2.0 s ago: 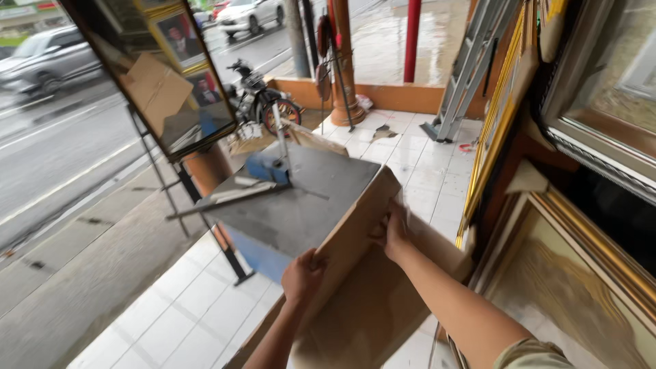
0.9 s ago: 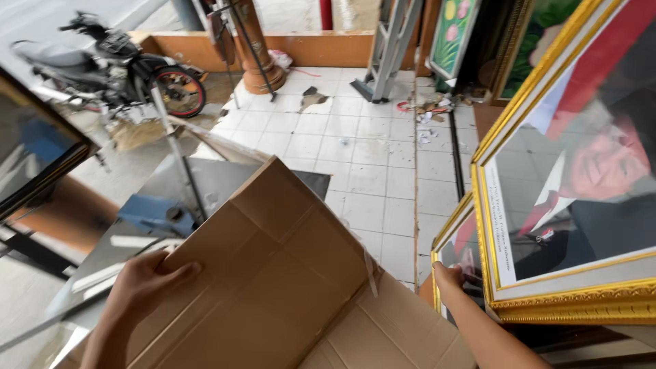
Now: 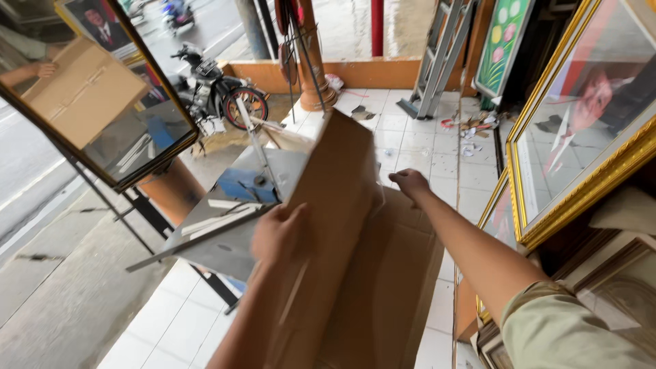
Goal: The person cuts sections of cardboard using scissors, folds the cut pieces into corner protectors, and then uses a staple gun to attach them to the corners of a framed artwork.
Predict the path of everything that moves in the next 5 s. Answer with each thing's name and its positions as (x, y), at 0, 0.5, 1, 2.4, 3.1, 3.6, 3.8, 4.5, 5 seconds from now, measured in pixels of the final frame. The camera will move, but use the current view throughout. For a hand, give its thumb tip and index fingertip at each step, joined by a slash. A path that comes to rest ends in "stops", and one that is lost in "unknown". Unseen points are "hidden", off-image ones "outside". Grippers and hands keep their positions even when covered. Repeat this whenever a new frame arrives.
large flattened cardboard sheet: (354, 256) (419, 139) (456, 64) (608, 20) (607, 47) (593, 112) (606, 118) (568, 167) (549, 184)
left hand: (309, 212)/(298, 217) (410, 112)/(406, 122) (458, 68)/(454, 77) (617, 28)/(611, 43) (572, 50)/(569, 64) (576, 107)/(572, 115) (592, 140)/(582, 144) (622, 186)/(604, 184) (596, 187)/(582, 184)
right hand: (381, 178)/(392, 179) (428, 99)/(436, 112) (473, 67)/(481, 82) (630, 56)/(634, 63) (649, 41)/(644, 49) (642, 81)/(636, 90) (641, 104)/(636, 113) (616, 154)/(611, 159) (579, 162)/(571, 157)

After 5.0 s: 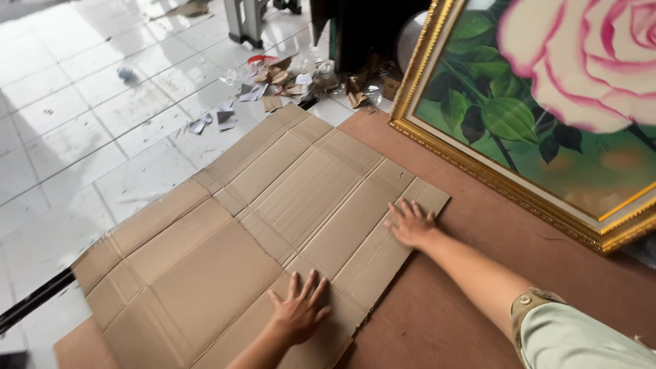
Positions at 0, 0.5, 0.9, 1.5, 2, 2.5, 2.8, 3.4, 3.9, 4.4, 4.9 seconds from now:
large flattened cardboard sheet: (256, 244) (234, 245) (231, 268) (231, 268) (231, 268) (231, 268) (226, 284) (229, 284) (228, 289) (229, 288) (230, 293)
black-handled scissors: hidden outside outside (483, 329) (353, 279) (392, 328) outside (398, 331) (397, 332) (387, 323) (385, 320)
left hand: (331, 310)/(328, 282) (381, 284)/(371, 269) outside (441, 311)/(441, 313) (361, 263)/(353, 264) (388, 294)/(389, 311) (357, 346)/(356, 308) (360, 331)/(360, 316) (361, 332)/(363, 314) (359, 330)/(360, 315) (361, 333)/(361, 322)
right hand: (380, 228)/(386, 206) (429, 294)/(436, 286) outside (486, 353)/(474, 327) (364, 296)/(358, 294) (390, 356)/(386, 347) outside (379, 334)/(398, 358) (376, 337)/(398, 357) (371, 328)/(390, 351) (367, 320)/(387, 344)

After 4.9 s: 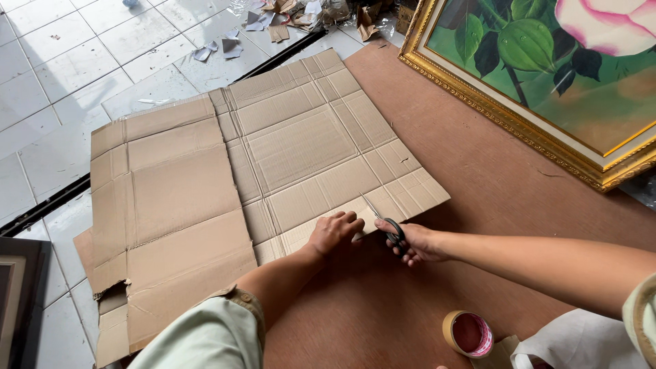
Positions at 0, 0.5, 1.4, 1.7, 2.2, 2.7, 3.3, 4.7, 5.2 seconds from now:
large flattened cardboard sheet: (242, 197) (241, 200) (244, 207) (242, 205) (242, 211) (242, 214) stops
black-handled scissors: (384, 222) (388, 224) (374, 207) (374, 209) (372, 211) (372, 207) (367, 200) stops
left hand: (362, 245)/(362, 233) (365, 244)/(361, 231) (366, 248)/(361, 237) (367, 250)/(364, 243) (372, 269)/(369, 255) (381, 270)/(373, 258) (377, 268)/(382, 233) (385, 300)/(391, 264) (330, 227)/(326, 216)
right hand: (367, 224)/(385, 250) (366, 216)/(385, 247) (350, 207)/(374, 230) (351, 214)/(375, 235) (350, 215)/(374, 235) (353, 210)/(377, 230) (352, 207)/(375, 227) (349, 203)/(366, 230) (349, 203)/(365, 231)

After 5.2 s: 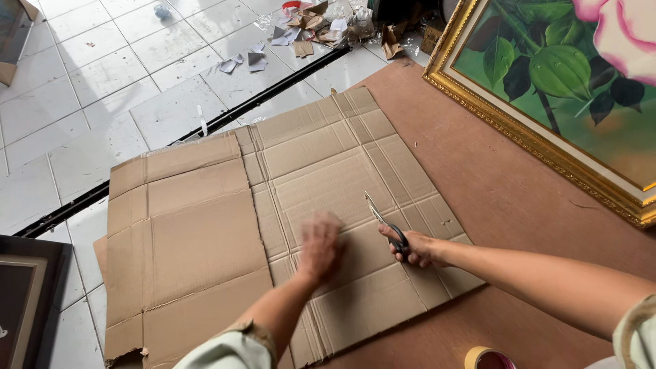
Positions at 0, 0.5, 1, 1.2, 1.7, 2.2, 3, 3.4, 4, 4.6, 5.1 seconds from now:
black-handled scissors: (386, 224) (382, 214) (380, 215) (379, 216) (378, 214) (375, 213) (374, 198) (371, 198) (359, 183) stops
left hand: (352, 251)/(348, 238) (337, 243)/(322, 220) (326, 250)/(307, 214) (327, 252)/(309, 215) (318, 248)/(299, 207) (320, 248)/(299, 207) (317, 229)/(294, 191) (318, 230)/(293, 192) (317, 230)/(292, 191) (306, 194)/(287, 172) (305, 195)/(286, 174)
right hand: (373, 228)/(387, 256) (366, 225)/(390, 240) (369, 225)/(391, 246) (364, 222)/(389, 240) (369, 224)/(390, 245) (359, 218)/(381, 237) (363, 208)/(385, 227) (360, 204)/(381, 222) (345, 191)/(367, 210) (352, 187)/(372, 207) (347, 186)/(368, 202)

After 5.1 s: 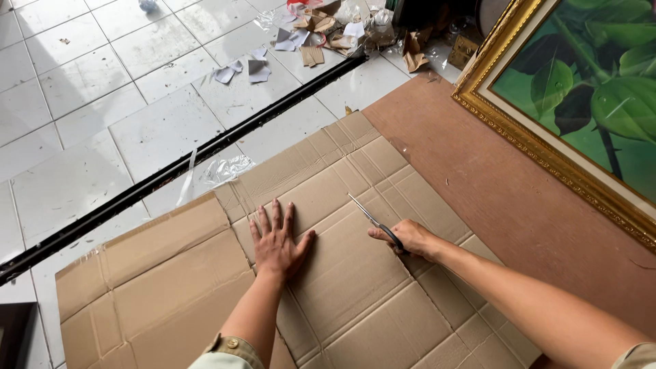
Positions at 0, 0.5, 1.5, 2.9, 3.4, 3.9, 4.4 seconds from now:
black-handled scissors: (378, 225) (369, 213) (353, 190) (345, 182) (360, 188) (333, 164) (324, 158)
right hand: (366, 235)/(389, 253) (359, 223)/(381, 243) (344, 199)/(367, 219) (332, 191)/(358, 208) (349, 195)/(374, 211) (318, 172)/(342, 191) (308, 162)/(334, 181)

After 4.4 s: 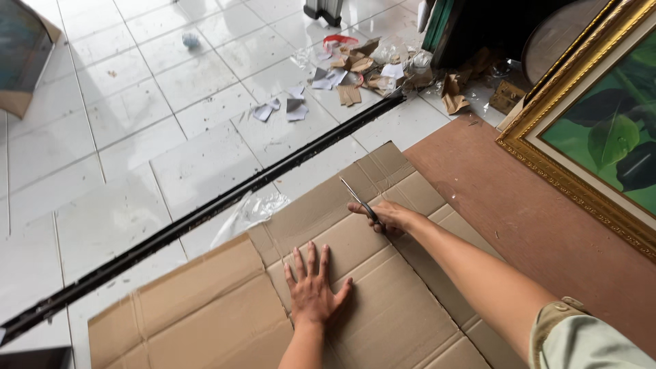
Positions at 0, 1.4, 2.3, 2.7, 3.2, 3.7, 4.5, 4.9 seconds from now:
black-handled scissors: (362, 204) (405, 199) (540, 191) (443, 326) (424, 351) (427, 338) (451, 326) (464, 320)
long cardboard strip: hidden (473, 275) (481, 276) (280, 270) (293, 257) (301, 267) (313, 276) (326, 283)
left hand: (353, 283)/(325, 247) (352, 275)/(328, 243) (473, 333)/(448, 319) (325, 258)/(318, 256) (333, 263)/(323, 263) (340, 265)/(329, 269) (366, 274)/(352, 276) (380, 285)/(364, 284)
right hand: (346, 208)/(372, 228) (393, 226)/(411, 212) (495, 224)/(517, 208) (421, 332)/(403, 336) (400, 362)/outside (401, 343)/outside (417, 326)/(428, 354) (431, 311)/(434, 342)

